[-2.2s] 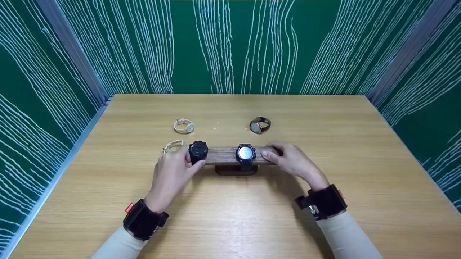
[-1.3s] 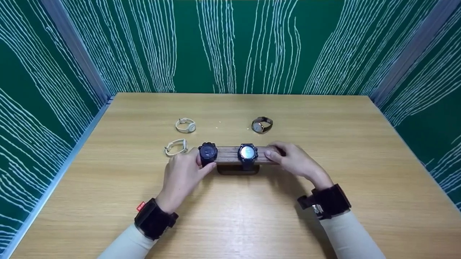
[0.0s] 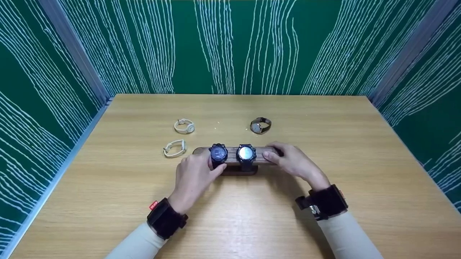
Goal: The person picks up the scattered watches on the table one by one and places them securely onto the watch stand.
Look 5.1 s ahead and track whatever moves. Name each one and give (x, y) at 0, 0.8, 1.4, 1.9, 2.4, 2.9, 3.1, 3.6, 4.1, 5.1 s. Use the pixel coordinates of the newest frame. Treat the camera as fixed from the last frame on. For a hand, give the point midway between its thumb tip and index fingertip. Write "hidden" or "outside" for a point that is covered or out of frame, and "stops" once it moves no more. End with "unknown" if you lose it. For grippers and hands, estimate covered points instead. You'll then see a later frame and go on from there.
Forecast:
black sports watch: (218, 153) (221, 154) (227, 154) (230, 153) stops
left hand: (228, 166) (230, 166) (235, 167) (239, 167) (241, 166) (241, 167) (242, 168) (233, 159) (201, 135) (191, 152)
right hand: (273, 149) (273, 150) (273, 150) (273, 150) (272, 151) (272, 151) (272, 151) (272, 150) (279, 136) (276, 139)

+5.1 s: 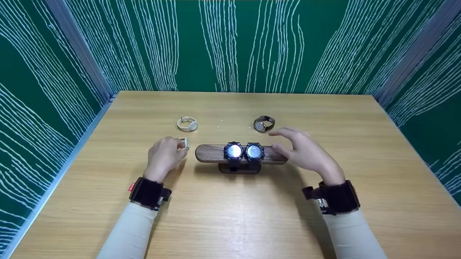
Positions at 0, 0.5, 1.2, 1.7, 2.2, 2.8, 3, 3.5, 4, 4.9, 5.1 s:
white wristwatch: (184, 143) (186, 146) (192, 128) (221, 133) (237, 146) (242, 149) (243, 150) (243, 153) (244, 157) stops
left hand: (194, 150) (194, 151) (201, 130) (228, 134) (241, 146) (245, 148) (246, 149) (244, 151) (246, 156) stops
right hand: (280, 138) (278, 140) (273, 139) (259, 142) (251, 149) (256, 153) (257, 155) (256, 157) (257, 163) (258, 164) (259, 160)

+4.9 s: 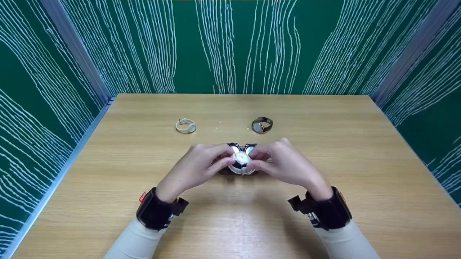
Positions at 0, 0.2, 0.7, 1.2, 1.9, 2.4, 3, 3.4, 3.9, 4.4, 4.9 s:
white wristwatch: (241, 160) (242, 159) (259, 143) (286, 133) (289, 140) (286, 145) (282, 150) (280, 151) (278, 151) (273, 152) (269, 152)
left hand: (244, 158) (244, 157) (219, 137) (212, 143) (216, 151) stops
right hand: (256, 165) (257, 161) (274, 145) (299, 132) (303, 141) (299, 145) (295, 155) (294, 159) (293, 159) (287, 160) (282, 161)

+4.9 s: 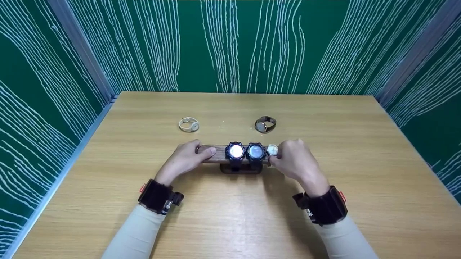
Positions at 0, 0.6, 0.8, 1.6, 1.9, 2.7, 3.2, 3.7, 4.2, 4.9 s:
left hand: (218, 151) (218, 151) (218, 151) (218, 151) (218, 151) (218, 151) (218, 151) (207, 136) (196, 129) (198, 135)
right hand: (286, 161) (281, 164) (279, 164) (278, 164) (278, 166) (278, 166) (285, 161) (291, 150) (287, 143) (284, 146)

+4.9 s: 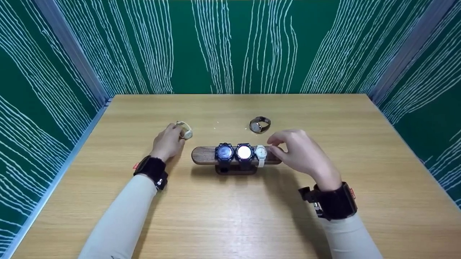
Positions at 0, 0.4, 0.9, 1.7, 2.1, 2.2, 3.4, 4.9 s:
white wristwatch: (185, 131) (186, 133) (189, 126) (236, 147) (242, 152) (242, 152) (242, 153) (286, 136)
left hand: (192, 137) (194, 137) (196, 128) (240, 149) (246, 153) (246, 153) (246, 153) (213, 144)
right hand: (277, 145) (278, 146) (278, 144) (259, 140) (258, 155) (258, 156) (257, 157) (300, 137)

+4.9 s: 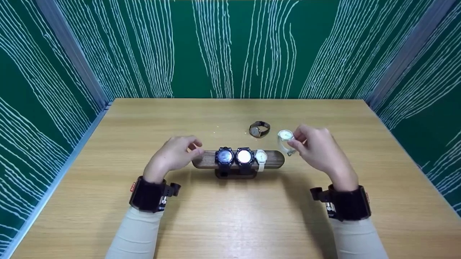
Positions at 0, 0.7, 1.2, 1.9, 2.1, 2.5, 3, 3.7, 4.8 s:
white wristwatch: (286, 140) (284, 150) (282, 153) (281, 154) (280, 154) (279, 156) (277, 156) (273, 157) (273, 158)
right hand: (299, 141) (298, 152) (295, 157) (293, 163) (293, 164) (292, 166) (289, 167) (286, 169) (286, 170)

